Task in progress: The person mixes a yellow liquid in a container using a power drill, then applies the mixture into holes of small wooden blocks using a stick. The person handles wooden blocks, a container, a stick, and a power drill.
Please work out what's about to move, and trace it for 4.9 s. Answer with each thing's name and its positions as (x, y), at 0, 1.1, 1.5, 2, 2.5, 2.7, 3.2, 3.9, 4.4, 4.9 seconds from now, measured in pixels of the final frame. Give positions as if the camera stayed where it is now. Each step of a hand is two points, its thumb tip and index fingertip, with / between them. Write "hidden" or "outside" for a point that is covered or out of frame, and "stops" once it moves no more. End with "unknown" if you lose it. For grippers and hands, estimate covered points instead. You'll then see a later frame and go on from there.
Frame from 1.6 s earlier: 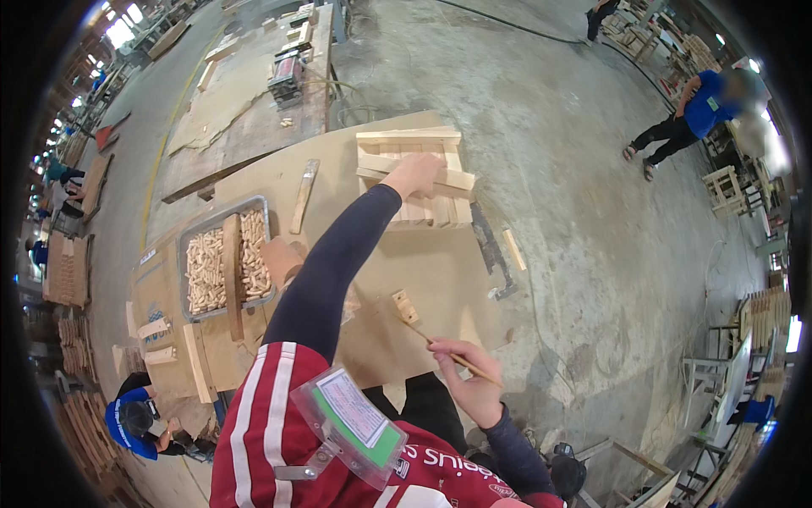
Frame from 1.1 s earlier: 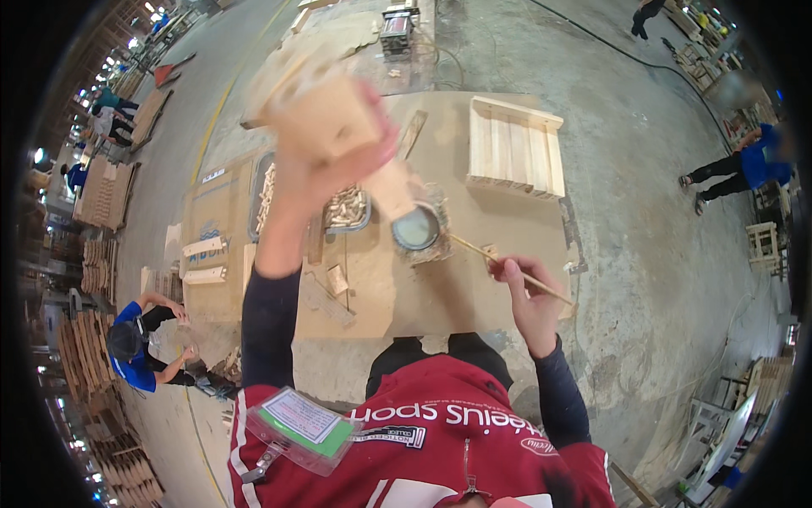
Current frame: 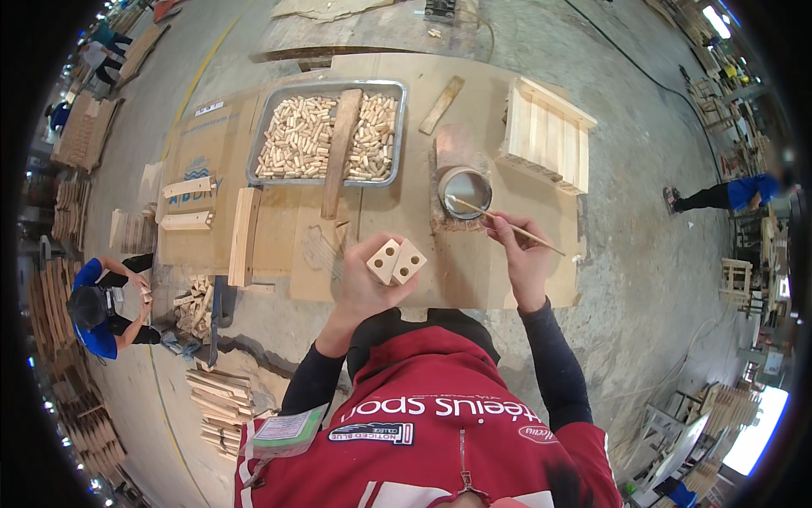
thin wooden glue stick: (507, 225) (544, 261) (537, 261) (539, 262) (531, 278) (530, 278) (535, 275) (521, 261) (539, 256) (532, 256)
pair of drilled triangular wooden blocks: (395, 263) (412, 269) (409, 272) (409, 274) (410, 275) (408, 275) (408, 272) (405, 273) (404, 268) (409, 276)
left hand: (415, 271)/(409, 250) (437, 278)/(430, 253) (433, 283)/(428, 253) (435, 284)/(428, 255) (433, 286)/(428, 255) (433, 288)/(428, 256) (435, 285)/(428, 256) (443, 278)/(437, 252) (441, 274)/(433, 249) (448, 281)/(439, 255)
right hand: (500, 222)/(500, 215) (519, 265)/(527, 256) (508, 264)/(517, 256) (507, 264)/(517, 254) (494, 283)/(507, 272) (489, 282)/(503, 273) (502, 278)/(516, 270) (469, 267)/(486, 257) (498, 260)/(516, 251) (479, 259)/(499, 251)

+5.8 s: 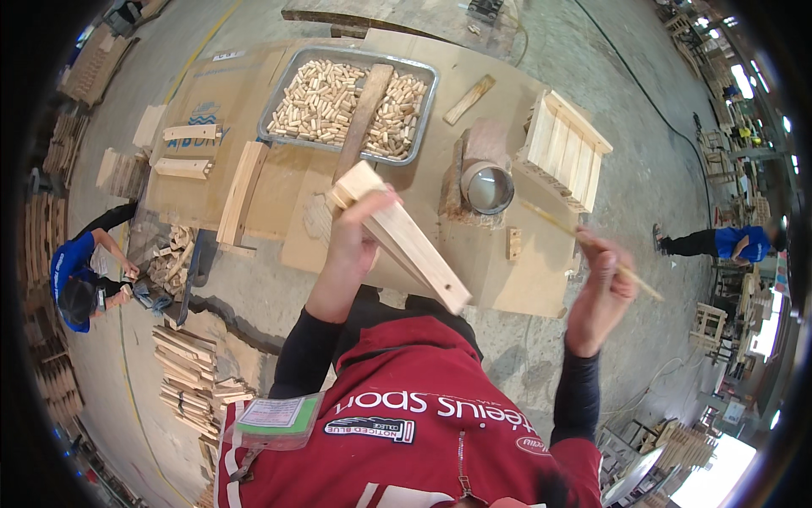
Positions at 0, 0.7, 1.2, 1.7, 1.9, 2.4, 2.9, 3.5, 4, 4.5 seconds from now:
thin wooden glue stick: (591, 248) (472, 231) (471, 229) (527, 222) (514, 229) (523, 219) (524, 230) (556, 234) (559, 275) (558, 273)
pair of drilled triangular wooden blocks: (401, 239) (434, 252) (438, 252) (413, 243) (413, 239) (421, 241) (424, 245) (421, 250) (424, 263) (422, 265)
left hand: (391, 198)/(387, 187) (416, 249)/(422, 227) (446, 249)/(449, 216) (438, 241)/(429, 222) (433, 243)/(428, 223) (435, 253)/(433, 227) (434, 258)/(434, 230) (436, 268)/(442, 235) (446, 279)/(448, 241) (446, 284)/(447, 248)
right hand: (588, 254)/(581, 243) (473, 227)/(465, 220) (476, 224)/(468, 215) (514, 214)/(518, 210) (501, 221)/(505, 220) (523, 217)/(523, 211) (515, 222)/(515, 220) (556, 233)/(553, 231) (525, 272)/(539, 266) (518, 271)/(532, 265)

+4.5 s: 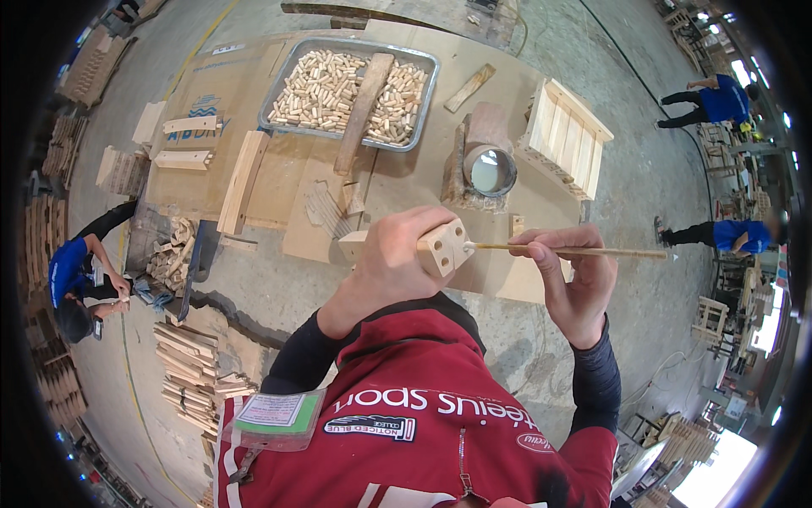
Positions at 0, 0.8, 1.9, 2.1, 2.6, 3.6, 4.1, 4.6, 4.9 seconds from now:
thin wooden glue stick: (567, 250) (569, 248) (563, 274) (559, 270) (568, 274) (575, 256) (485, 243) (478, 208) (470, 208)
pair of drilled triangular wooden blocks: (429, 246) (430, 255) (431, 251) (431, 249) (429, 247) (433, 235) (438, 263) (445, 235) (449, 240)
left hand: (452, 266)/(454, 228) (454, 269)/(459, 233) (456, 264)/(460, 227) (456, 264)/(460, 224) (455, 266)/(456, 223) (459, 252)/(454, 214) (414, 213)/(424, 217) (421, 240)/(419, 212) (455, 255)/(451, 207)
right hand: (527, 248)/(541, 243) (528, 245)/(540, 239) (515, 269)/(534, 261) (508, 268)/(526, 258) (521, 271)/(539, 263) (540, 249)/(551, 242) (500, 244)/(494, 242) (486, 206)/(480, 205) (474, 206)/(470, 205)

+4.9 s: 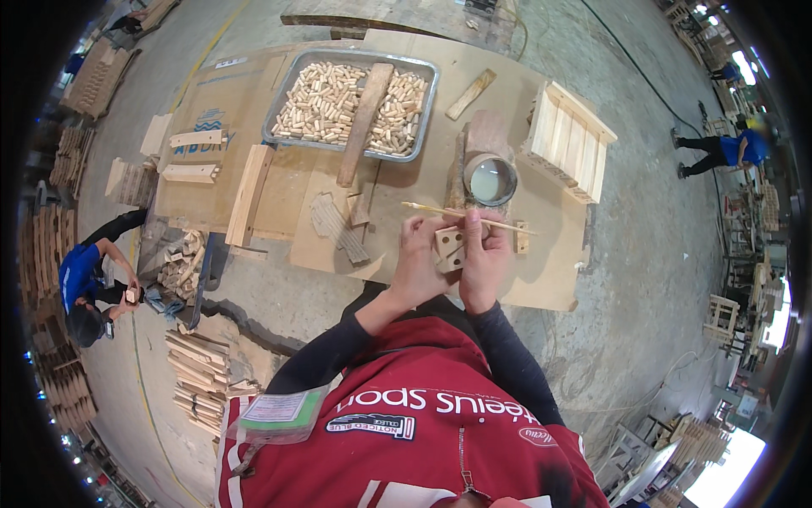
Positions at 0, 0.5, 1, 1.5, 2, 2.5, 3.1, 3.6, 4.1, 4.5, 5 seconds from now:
thin wooden glue stick: (469, 217) (551, 215) (513, 233) (533, 210) (528, 219) (538, 208) (561, 262) (581, 220) (544, 206) (518, 217) hidden
pair of drilled triangular wooden blocks: (450, 249) (438, 228) (419, 225) (427, 237) (425, 238) (427, 239) (428, 250) (309, 156) (290, 185) (290, 185) hidden
left hand: (457, 263)/(452, 216) (463, 238)/(454, 211) (442, 232)/(431, 213) (444, 251)/(440, 226) (441, 251)/(437, 226) (444, 255)/(440, 227) (450, 264)/(447, 237) (334, 163)/(324, 148) (346, 84)/(332, 51) (564, 105)/(575, 99) (573, 124)/(587, 124)
right hand: (474, 215)/(470, 214) (541, 204)/(541, 205) (496, 218)/(503, 220) (539, 205)/(535, 202) (520, 210)/(523, 210) (544, 201)/(533, 201) (534, 260)/(542, 253) (571, 211)/(573, 213) (528, 201)/(534, 201) (499, 206)/(505, 202) (502, 209)/(513, 200)

